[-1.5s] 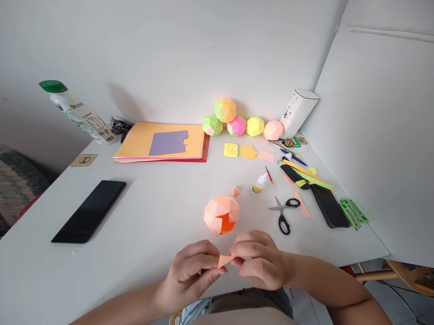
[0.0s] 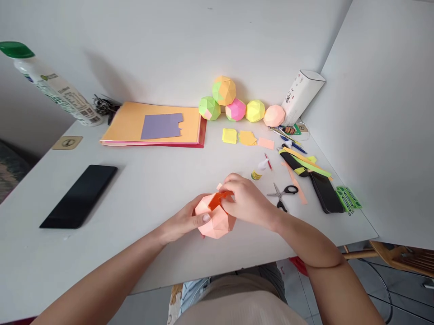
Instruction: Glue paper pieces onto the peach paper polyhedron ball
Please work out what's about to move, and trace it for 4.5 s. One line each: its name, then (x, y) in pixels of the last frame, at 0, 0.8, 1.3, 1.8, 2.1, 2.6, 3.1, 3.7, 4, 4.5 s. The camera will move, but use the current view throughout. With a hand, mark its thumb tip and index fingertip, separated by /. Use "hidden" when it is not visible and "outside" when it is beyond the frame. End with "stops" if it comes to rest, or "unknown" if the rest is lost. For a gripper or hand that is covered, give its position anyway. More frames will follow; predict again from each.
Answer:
peach paper polyhedron ball: (214, 217) (215, 215) (216, 215) (216, 220) (216, 218) (214, 216) (214, 215) (215, 217) (215, 220) (209, 235)
folded peach paper piece: (220, 188) (222, 190) (221, 189) (229, 180) (232, 195) (284, 171) stops
black-handled scissors: (282, 194) (282, 194) (282, 194) (282, 194) (282, 194) (282, 194) (282, 194) (280, 204) (278, 215) (242, 215)
left hand: (214, 213)/(223, 202) (216, 217)/(220, 203) (214, 215)/(220, 201) (206, 220)/(222, 200) (198, 220)/(219, 199) (202, 213)/(216, 195) (201, 213)/(217, 196) (201, 219)/(219, 195) (199, 223)/(220, 196) (179, 238)/(227, 205)
right hand: (227, 199)/(220, 200) (229, 198)/(221, 202) (227, 195)/(220, 200) (233, 182)/(229, 191) (236, 193)/(235, 201) (280, 193)/(280, 192) (323, 168)/(314, 172) (290, 208)/(276, 201) (281, 215)/(276, 208) (249, 216)/(240, 210)

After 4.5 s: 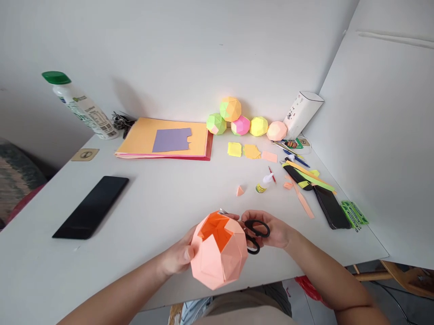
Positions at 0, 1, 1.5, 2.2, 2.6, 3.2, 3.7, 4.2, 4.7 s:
peach paper polyhedron ball: (219, 250) (225, 241) stops
black-handled scissors: (249, 230) (253, 235) (252, 236) (250, 237) (251, 239) (249, 233) (249, 240) (252, 222) (250, 235)
left hand: (191, 252)/(234, 219) (215, 243)/(233, 218) stops
right hand: (256, 231)/(246, 224) (255, 231)/(242, 238) (261, 227)/(254, 237) (255, 224)/(258, 239) (258, 228)/(263, 245) (252, 225)/(254, 236) (251, 227)/(257, 243) (252, 223)/(245, 225) (257, 224)/(252, 234)

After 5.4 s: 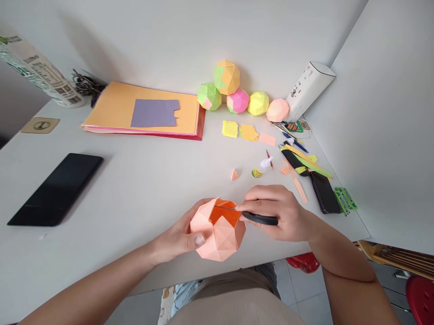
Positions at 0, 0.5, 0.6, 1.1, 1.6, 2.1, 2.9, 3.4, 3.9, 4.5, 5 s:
peach paper polyhedron ball: (218, 229) (217, 229) (218, 230) (218, 231) (215, 232) (208, 226) (216, 215) (220, 228) (220, 218) stops
folded peach paper piece: (285, 170) (285, 170) (285, 170) (285, 170) (285, 170) (285, 170) (288, 172) (248, 203) (260, 200) (239, 219) (235, 219)
black-handled scissors: (250, 215) (254, 216) (253, 215) (253, 224) (307, 217) (263, 199) (263, 194) stops
left hand: (205, 235)/(224, 204) (206, 235)/(225, 205) (206, 235)/(224, 204) (207, 236)/(226, 207) (192, 232)/(222, 206) (185, 225)/(216, 203) (217, 235)/(214, 191) (221, 263)/(220, 200) (224, 238)/(218, 196) stops
right hand: (250, 210)/(239, 217) (256, 211)/(244, 215) (255, 211)/(243, 215) (255, 214)/(247, 222) (286, 213)/(277, 215) (278, 202)/(261, 197) (288, 172)/(289, 177) (249, 200)/(245, 197) (265, 200)/(266, 199) (243, 217)/(245, 217) (240, 218)/(243, 220)

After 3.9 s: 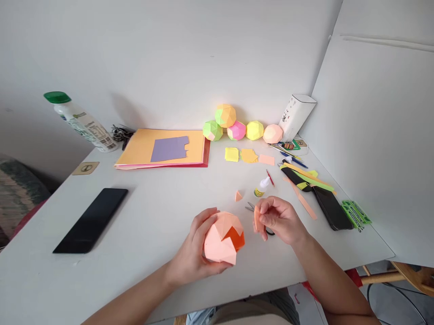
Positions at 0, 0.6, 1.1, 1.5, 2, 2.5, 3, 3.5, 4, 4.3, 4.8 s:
peach paper polyhedron ball: (224, 238) (225, 238) (225, 238) (225, 237) (225, 233) (224, 232) (226, 232) (226, 232) (229, 230) (231, 230) (230, 236)
folded peach paper piece: (258, 218) (241, 238) (238, 238) (235, 238) (237, 232) (240, 231) (240, 231) (241, 231) (243, 230) (244, 233) (243, 239)
left hand: (229, 260)/(220, 216) (231, 258)/(223, 216) (231, 258)/(223, 217) (232, 256)/(224, 218) (228, 243)/(221, 220) (226, 242)/(225, 223) (225, 243)/(229, 226) (224, 241)/(231, 226) (220, 238)/(233, 230) (223, 242)/(237, 233) (233, 255)/(229, 222)
right hand: (260, 218)/(263, 216) (245, 236)/(247, 236) (241, 237)/(245, 240) (239, 236)/(242, 241) (238, 230)/(245, 230) (238, 229)/(241, 227) (239, 228)/(243, 228) (240, 226)/(244, 227) (240, 229)/(245, 226) (238, 233)/(245, 227) (236, 248)/(244, 237)

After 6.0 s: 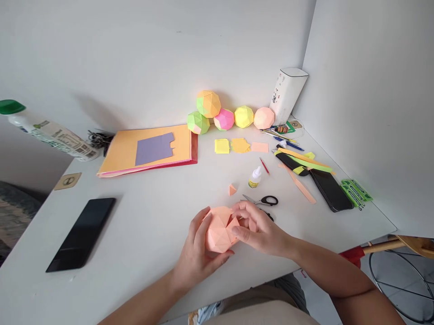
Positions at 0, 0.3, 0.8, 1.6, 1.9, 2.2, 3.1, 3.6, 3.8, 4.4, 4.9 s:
peach paper polyhedron ball: (222, 229) (221, 228) (218, 239) (216, 239) (216, 240) (215, 239) (217, 240) stops
folded peach paper piece: (233, 227) (230, 223) (214, 238) (210, 241) (211, 242) (209, 242) (210, 243) stops
left hand: (228, 247)/(213, 214) (226, 258)/(210, 213) (215, 246)/(217, 238) (212, 246)/(218, 245) (212, 246)/(217, 247) (210, 244)/(217, 246) (209, 246)/(214, 250) (209, 246)/(213, 251) (211, 247)/(216, 250) (215, 250)/(218, 253) (215, 251)/(220, 251)
right hand: (232, 229)/(231, 214) (235, 234)/(233, 218) (232, 241)/(220, 242) (231, 244)/(220, 251) (231, 245)/(221, 253) (231, 245)/(221, 251) (232, 245)/(224, 251) (232, 245)/(225, 253) (231, 245)/(224, 253) (223, 255)/(222, 247) (222, 252)/(225, 249)

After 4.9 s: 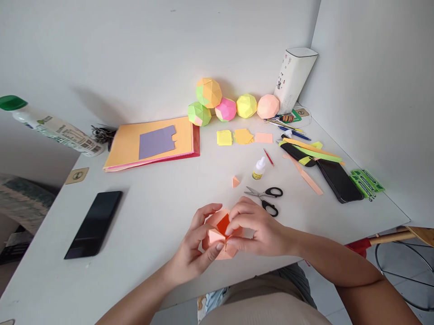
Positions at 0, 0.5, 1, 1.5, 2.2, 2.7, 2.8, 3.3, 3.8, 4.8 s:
peach paper polyhedron ball: (222, 234) (222, 235) (223, 234) (223, 234) (223, 236) (223, 236) (223, 236) (224, 243) (227, 241) (228, 224)
folded peach paper piece: (216, 236) (217, 238) (216, 233) (219, 232) (220, 232) (220, 234) (219, 234) (219, 241) (222, 238) (228, 222)
left hand: (220, 241)/(225, 242) (220, 242)/(221, 249) (213, 232)/(222, 243) (218, 232)/(227, 238) (222, 233)/(232, 234) (223, 239)/(231, 241) (222, 240)/(222, 250) (228, 256)/(234, 253) (228, 258)/(229, 235) (228, 241)/(221, 204)
right hand: (227, 242)/(229, 239) (234, 243)/(231, 231) (230, 242)/(231, 242) (229, 242)/(235, 242) (227, 243)/(236, 244) (228, 244)/(234, 245) (227, 244)/(235, 246) (228, 250)/(229, 247) (227, 244)/(229, 243) (227, 246)/(238, 237)

